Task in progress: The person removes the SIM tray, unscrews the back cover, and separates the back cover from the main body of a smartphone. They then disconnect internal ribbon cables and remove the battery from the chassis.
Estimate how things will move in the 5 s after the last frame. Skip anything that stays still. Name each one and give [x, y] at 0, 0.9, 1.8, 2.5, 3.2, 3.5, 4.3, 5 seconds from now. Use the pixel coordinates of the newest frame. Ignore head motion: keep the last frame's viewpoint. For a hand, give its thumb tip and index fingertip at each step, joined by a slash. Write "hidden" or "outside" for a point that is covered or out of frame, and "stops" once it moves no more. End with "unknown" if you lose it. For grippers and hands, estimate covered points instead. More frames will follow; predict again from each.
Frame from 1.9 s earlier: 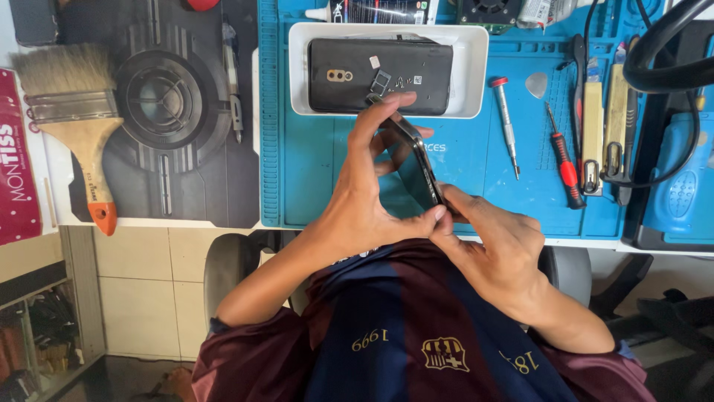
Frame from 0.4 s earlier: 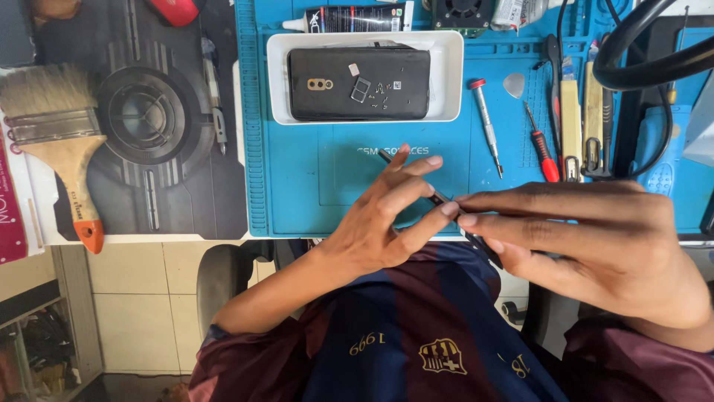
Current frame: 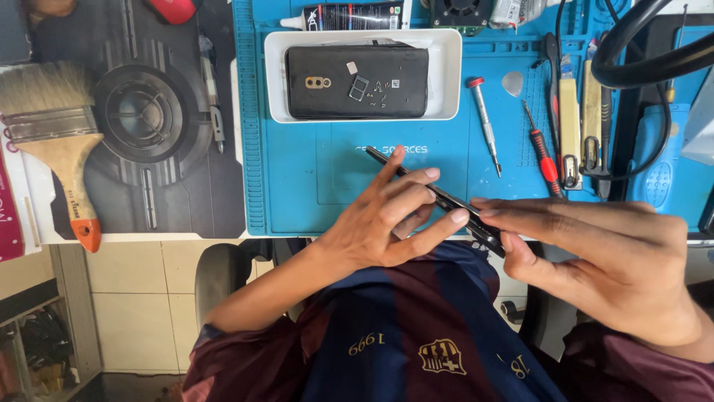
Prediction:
smartphone main body with battery: [437, 199] [409, 202] [406, 219] [403, 216] [380, 225] [365, 221] [358, 240] [330, 253]
black phone midframe with metal plate: [441, 198] [416, 198] [408, 220] [404, 215] [383, 224] [369, 220] [362, 232] [331, 251]
left hand: [433, 203]/[461, 220] [404, 224]/[353, 128] [398, 270]/[358, 135] [398, 273]/[364, 142] [400, 278]/[326, 166] [402, 275]/[298, 189] [366, 260]/[305, 221] [343, 267]/[346, 247]
right hand: [499, 239]/[497, 209] [465, 254]/[467, 226] [431, 316]/[479, 303] [425, 309]/[521, 221] [416, 293]/[446, 192] [414, 267]/[418, 218] [394, 245]/[400, 222] [398, 265]/[390, 237]

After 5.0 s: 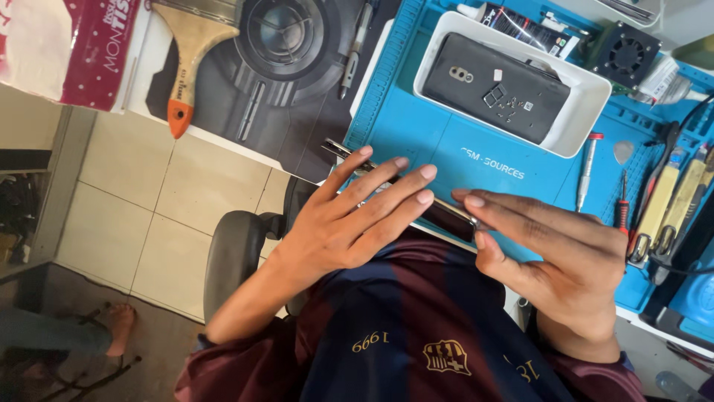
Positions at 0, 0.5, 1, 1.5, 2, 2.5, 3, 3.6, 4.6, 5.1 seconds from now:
smartphone main body with battery: [404, 188] [415, 179] [424, 181] [418, 172] [420, 172] [432, 238] [455, 236] [465, 246] [432, 204] [437, 189]
black phone midframe with metal plate: [406, 185] [417, 177] [428, 180] [428, 173] [430, 172] [434, 240] [457, 238] [470, 252] [432, 204] [437, 189]
left hand: [406, 210]/[422, 189] [415, 200]/[454, 203] [425, 206]/[458, 204] [423, 208]/[459, 202] [427, 213]/[457, 202] [426, 287]/[460, 195] [432, 284]/[488, 214] [424, 285]/[494, 238] [390, 185]/[493, 128] [404, 157]/[499, 126]
right hand: [472, 229]/[478, 196] [480, 231]/[491, 215] [473, 240]/[468, 203] [471, 232]/[466, 197] [470, 235]/[472, 206] [425, 322]/[492, 218] [446, 295]/[513, 212] [476, 270]/[527, 224] [667, 185]/[682, 175] [655, 147]/[694, 134]

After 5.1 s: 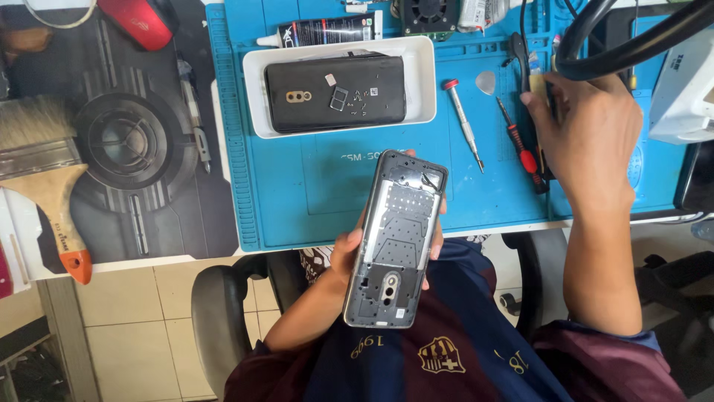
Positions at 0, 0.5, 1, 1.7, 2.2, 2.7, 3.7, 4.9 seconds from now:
smartphone main body with battery: [396, 239] [381, 230] [387, 233] [404, 248] [405, 244] [401, 238] [416, 251] [435, 254]
black phone midframe with metal plate: [396, 239] [381, 230] [387, 233] [407, 249] [408, 245] [404, 239] [423, 252] [442, 257]
red and black screwdriver: [521, 148] hidden hidden [548, 224] [474, 214] [493, 226] [533, 251] [524, 234]
left hand: [353, 235]/[409, 152] [340, 212]/[406, 145] [343, 218]/[417, 148] [366, 244]/[442, 174] [364, 242]/[438, 172] [350, 238]/[425, 160] [384, 276]/[429, 192] [406, 295]/[439, 226]
right hand: [529, 100]/[549, 79] [497, 119]/[515, 114] [510, 179]/[517, 178] [510, 235]/[497, 213] [483, 220]/[491, 204] [464, 202]/[478, 200] [474, 225]/[486, 199] [472, 216]/[479, 193]

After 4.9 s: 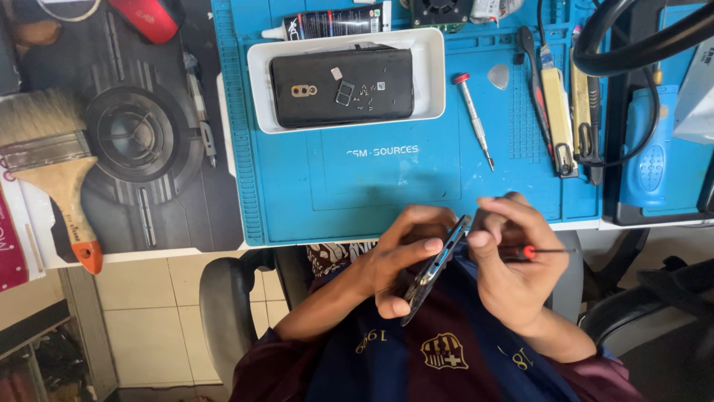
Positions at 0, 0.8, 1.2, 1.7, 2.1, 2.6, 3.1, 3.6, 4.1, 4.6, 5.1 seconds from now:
smartphone main body with battery: [432, 267] [430, 266] [427, 267] [418, 262] [417, 240] [405, 207] [409, 198] [407, 269] [409, 274] [390, 264] [371, 214]
black phone midframe with metal plate: [438, 270] [437, 269] [435, 269] [428, 272] [434, 262] [434, 213] [457, 196] [509, 251] [546, 261] [602, 237] [593, 183]
red and black screwdriver: [522, 254] [522, 255] [507, 253] [504, 262] [515, 262] [484, 235] [488, 224] hidden hidden hidden hidden
left hand: [401, 305]/[437, 240] [401, 304]/[436, 238] [394, 302]/[432, 239] [387, 300]/[418, 232] [403, 284]/[421, 204] [418, 229]/[385, 153] [432, 238]/[385, 155] [441, 314]/[365, 222] [454, 336]/[338, 292] [421, 336]/[342, 232] [362, 274]/[268, 225]
right hand: [470, 232]/[479, 211] [461, 240]/[464, 232] [457, 242]/[466, 239] [452, 251]/[465, 247] [460, 240]/[498, 206] [418, 260]/[456, 155] [440, 257]/[465, 148] [471, 287]/[547, 161] [505, 282]/[595, 172] [566, 281]/[658, 167] [625, 239]/[636, 126]

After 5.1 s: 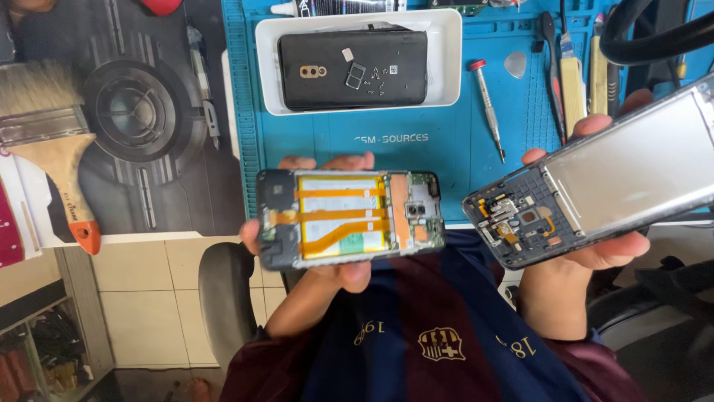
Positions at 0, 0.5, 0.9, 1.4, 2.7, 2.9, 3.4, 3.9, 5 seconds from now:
smartphone main body with battery: [350, 218] [385, 189] [383, 188] [375, 182] [382, 178] stops
black phone midframe with metal plate: [608, 176] [607, 128] [601, 120] [601, 128] [459, 99] [430, 128] [363, 62] [388, 38] [369, 68]
red and black screwdriver: hidden hidden hidden hidden [543, 122] [493, 123] [513, 111] outside [546, 53]
left hand: [354, 275]/[253, 224] [411, 228]/[330, 193] [409, 228]/[334, 195] [381, 223]/[329, 144] [378, 227]/[320, 125] [386, 192]/[364, 104] [290, 128]/[287, 111] [375, 152]/[291, 91] [336, 125]/[308, 8]
right hand: [642, 239]/[659, 113] [678, 193]/[643, 85] [675, 186]/[625, 91] [679, 229]/[623, 87] [475, 150]/[465, 119] [452, 172]/[433, 144] [545, 41]/[456, 23] [419, 25]/outside [510, 46]/[505, 8]

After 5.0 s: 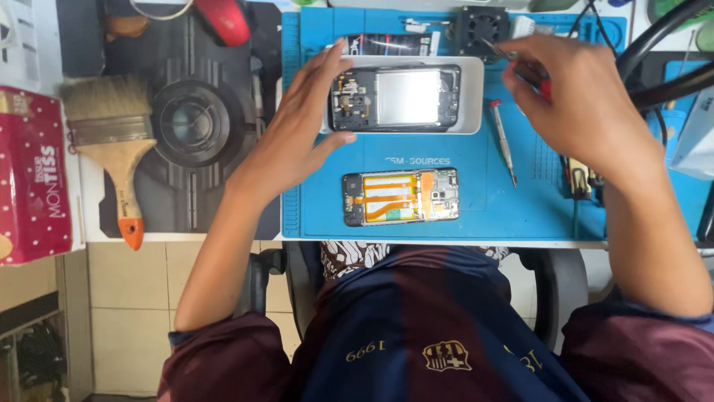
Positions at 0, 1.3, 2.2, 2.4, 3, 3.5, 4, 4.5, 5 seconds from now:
smartphone main body with battery: [400, 197] [400, 197] [400, 197] [400, 197] [400, 197] [389, 211] [388, 206] [401, 178] [400, 165]
red and black screwdriver: [533, 78] [536, 128] [548, 153] [546, 153] [535, 150] stops
left hand: [355, 139]/[338, 40] [249, 272]/[210, 209] [236, 283]/[195, 226] [241, 279]/[198, 224] [296, 260]/[259, 206] [349, 250]/[337, 173] [352, 255]/[343, 168] [372, 218]/[362, 174] [369, 203]/[356, 150]
right hand: [509, 76]/[503, 45] [537, 145]/[526, 117] [540, 147]/[528, 122] [534, 147]/[524, 124] [425, 240]/[431, 180] [423, 238]/[425, 185] [418, 228]/[423, 180] [417, 186]/[438, 98] [405, 170]/[404, 134]

